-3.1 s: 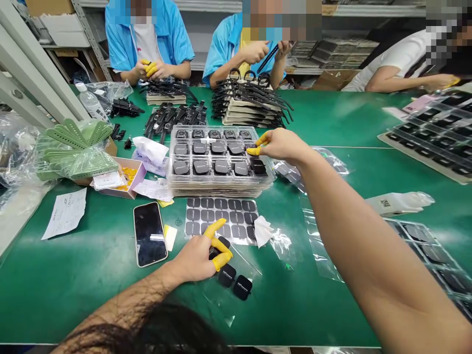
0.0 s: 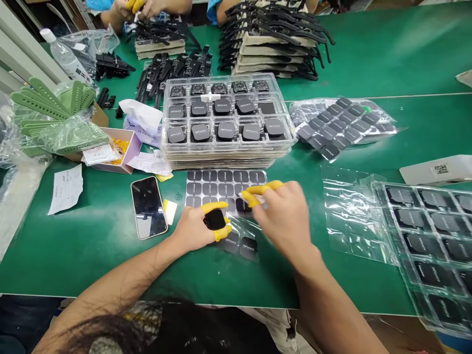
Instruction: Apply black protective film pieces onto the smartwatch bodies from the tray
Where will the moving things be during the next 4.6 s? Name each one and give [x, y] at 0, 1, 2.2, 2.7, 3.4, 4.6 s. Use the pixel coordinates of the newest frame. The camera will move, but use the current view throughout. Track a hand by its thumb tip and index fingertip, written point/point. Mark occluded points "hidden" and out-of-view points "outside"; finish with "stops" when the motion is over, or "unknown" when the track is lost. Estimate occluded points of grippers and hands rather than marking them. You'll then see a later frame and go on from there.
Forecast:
black smartwatch body: [215, 219] [220, 232] [216, 223] [219, 227] stops
clear backing strip with black films: [237, 242] [237, 218] [242, 232] [239, 245] stops
black protective film piece: [249, 248] [245, 222] [253, 201] [219, 227] stops
black protective film piece: hidden hidden [253, 239] [246, 249] stops
left hand: [228, 227]/[228, 208] [233, 236]/[240, 224] [233, 236]/[234, 213] [229, 238]/[236, 215] [228, 239]/[235, 218] [229, 239]/[235, 220]
right hand: [247, 196]/[244, 197] [239, 207]/[236, 207] [252, 196]/[254, 196] [221, 224]/[226, 220] [220, 226]/[225, 220] [218, 228]/[225, 220]

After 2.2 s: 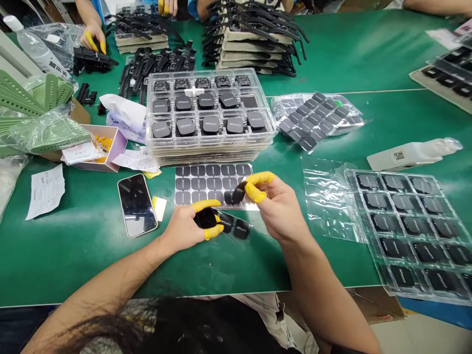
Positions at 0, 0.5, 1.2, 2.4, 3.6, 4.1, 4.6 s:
black smartwatch body: [206, 217] [210, 221] [210, 221] [211, 221] [210, 205] [255, 98] [251, 100]
clear backing strip with black films: [232, 224] [229, 237] [230, 237] [229, 238] [228, 233] stops
black protective film piece: [239, 193] [209, 220] [210, 221] [210, 221] [210, 204] hidden hidden
black protective film piece: [241, 229] [235, 240] stops
left hand: [222, 229]/[223, 206] [219, 231]/[225, 208] [218, 231]/[225, 211] [219, 232]/[225, 213] [214, 211]/[216, 195] [214, 205]/[217, 192] [220, 211]/[222, 191]
right hand: [238, 188]/[241, 188] [210, 217]/[216, 214] [210, 219]/[215, 214] [207, 221]/[214, 213] [209, 207]/[213, 200] [255, 97]/[257, 97] [235, 87]/[242, 81]

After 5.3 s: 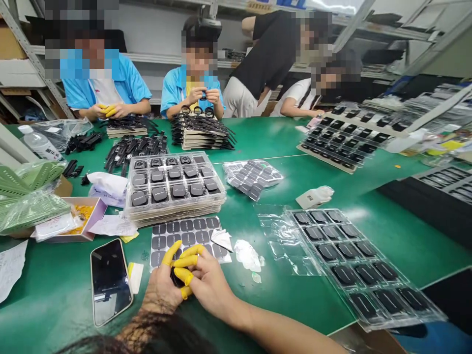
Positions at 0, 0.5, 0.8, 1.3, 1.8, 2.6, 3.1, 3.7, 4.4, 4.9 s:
black smartwatch body: [178, 276] [177, 270] [179, 269] [179, 271] [183, 278] [170, 265] [172, 265] [171, 261] [186, 269] [183, 270]
clear backing strip with black films: [207, 287] [207, 282] [208, 285] [210, 295] [211, 304] [198, 257] [199, 254] [198, 271] [203, 284] [203, 285]
small white wiping cloth: [222, 239] [222, 239] [222, 239] [180, 273] [182, 285] [211, 236] stops
black protective film piece: [215, 291] [214, 286] [214, 288] [215, 294] [216, 305] [208, 255] [208, 251] [251, 239] [182, 269] [184, 268]
black protective film piece: hidden hidden hidden hidden hidden [192, 258] [193, 255] [196, 269] [200, 286] [201, 286]
left hand: [186, 285]/[180, 246] [197, 276]/[189, 252] [197, 277]/[189, 252] [198, 279]/[192, 256] [199, 284]/[196, 260] [190, 266]/[177, 244] [190, 267]/[180, 245] [192, 264]/[182, 243] [196, 280]/[193, 247] [196, 280]/[192, 248]
right hand: [177, 274]/[175, 268] [226, 239]/[223, 234] [236, 231]/[234, 224] [193, 267]/[184, 269] [187, 268]/[183, 274] [203, 252]/[204, 239] [206, 249]/[206, 241] [232, 236]/[235, 238] [178, 271]/[188, 260] [179, 271]/[189, 260]

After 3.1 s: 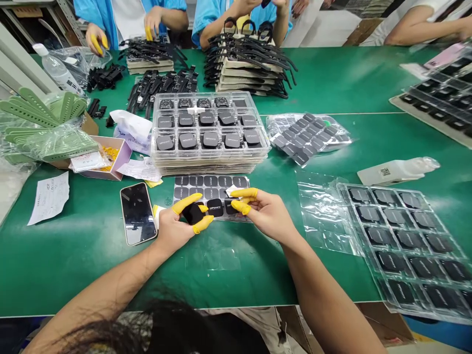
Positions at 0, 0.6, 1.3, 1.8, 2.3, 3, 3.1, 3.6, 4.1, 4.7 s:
black smartwatch body: [193, 212] [193, 209] [206, 218] [205, 219] [205, 218] [204, 214] [204, 210] [239, 102] stops
black smartwatch body: [221, 101] [221, 101] [221, 101] [221, 101] [221, 101] [221, 101] [221, 101] [221, 101] [220, 101] [196, 217]
clear backing strip with black films: [221, 207] [217, 222] [220, 234] [220, 234] [220, 234] [214, 231] [215, 228] [218, 237] [221, 236] hidden
black protective film piece: [232, 206] [295, 201] [202, 218] [204, 218] [204, 217] hidden hidden hidden hidden hidden
black protective film piece: [215, 207] [216, 220] [217, 234] [218, 235] [218, 234] [215, 231] [217, 228] [214, 231] [214, 231] hidden
left hand: [211, 217]/[202, 196] [212, 216]/[203, 195] [214, 229]/[214, 201] [213, 230]/[213, 201] [215, 229]/[214, 203] [201, 206]/[202, 198] [204, 209]/[203, 198] [211, 215]/[212, 194] [211, 218]/[213, 192] [208, 225]/[198, 190]
right hand: [230, 204]/[230, 197] [272, 193]/[269, 198] [199, 219]/[209, 211] [200, 219]/[209, 211] [201, 217]/[211, 210] [200, 212]/[204, 200] [209, 201]/[213, 196] [243, 96]/[243, 93] [215, 106]/[223, 99] [191, 215]/[196, 206]

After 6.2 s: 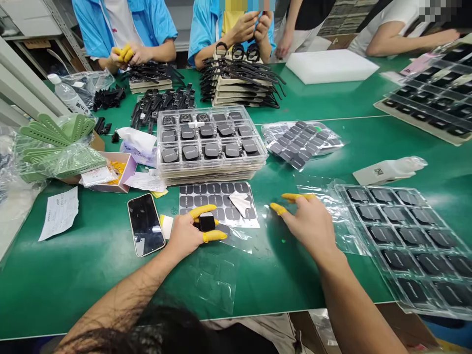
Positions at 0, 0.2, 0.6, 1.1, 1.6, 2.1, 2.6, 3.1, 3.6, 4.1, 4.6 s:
clear backing strip with black films: [230, 234] [232, 238] hidden hidden hidden hidden [224, 216] [227, 228] [232, 239] stops
small white wiping cloth: [240, 203] [238, 202] [201, 221] [204, 223] [201, 218] [201, 218] [246, 189] stops
black protective film piece: [222, 231] [232, 237] hidden hidden hidden hidden [226, 213] [271, 204] [214, 223] stops
left hand: [226, 237]/[216, 210] [227, 237]/[217, 209] [214, 234]/[216, 212] [217, 235]/[217, 210] [219, 234]/[217, 213] [222, 234]/[215, 213] [221, 231]/[210, 208] [220, 224]/[208, 204] [223, 236]/[218, 210] stops
right hand: [270, 200]/[277, 199] [249, 197]/[247, 194] [211, 219]/[205, 221] [216, 222]/[205, 225] [211, 217]/[208, 221] [212, 212]/[209, 218] [226, 211]/[222, 204] [256, 202]/[258, 202] [211, 224]/[216, 216] stops

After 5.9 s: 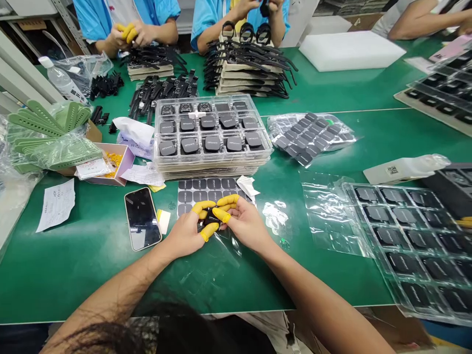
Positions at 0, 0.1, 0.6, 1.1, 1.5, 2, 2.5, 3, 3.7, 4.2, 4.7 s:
black smartwatch body: [209, 216] [211, 218] [203, 213] [202, 209] [202, 211] [209, 215] [209, 216] [207, 216] [210, 217] [216, 229] [217, 229]
clear backing strip with black films: [229, 238] [228, 237] [225, 235] [222, 232] [226, 232] [234, 233] [230, 235] [229, 228] [228, 218] [226, 215] [235, 239]
small white wiping cloth: [247, 186] [247, 186] [247, 186] [247, 186] [247, 186] [230, 196] [214, 220] [205, 223] [272, 173] stops
black protective film piece: [209, 215] [213, 217] [211, 212] [277, 194] [330, 199] [326, 207] stops
black protective film piece: hidden hidden hidden hidden hidden hidden hidden hidden hidden [225, 212] [232, 197]
left hand: [215, 225]/[216, 206] [218, 230]/[217, 208] [214, 224]/[204, 203] [218, 224]/[201, 197] [217, 225]/[203, 202] [220, 228]/[213, 204] [222, 230]/[215, 206] [221, 228]/[213, 205] [221, 231]/[212, 208] [223, 239]/[221, 224] [224, 237]/[222, 218]
right hand: [209, 214]/[217, 206] [209, 213]/[218, 206] [205, 214]/[210, 205] [255, 190]/[253, 184] [326, 198]/[331, 190] [230, 198]/[225, 196] [215, 215]/[212, 218] [215, 211]/[212, 214] [227, 212]/[217, 201] [232, 215]/[216, 210] [240, 193]/[244, 193]

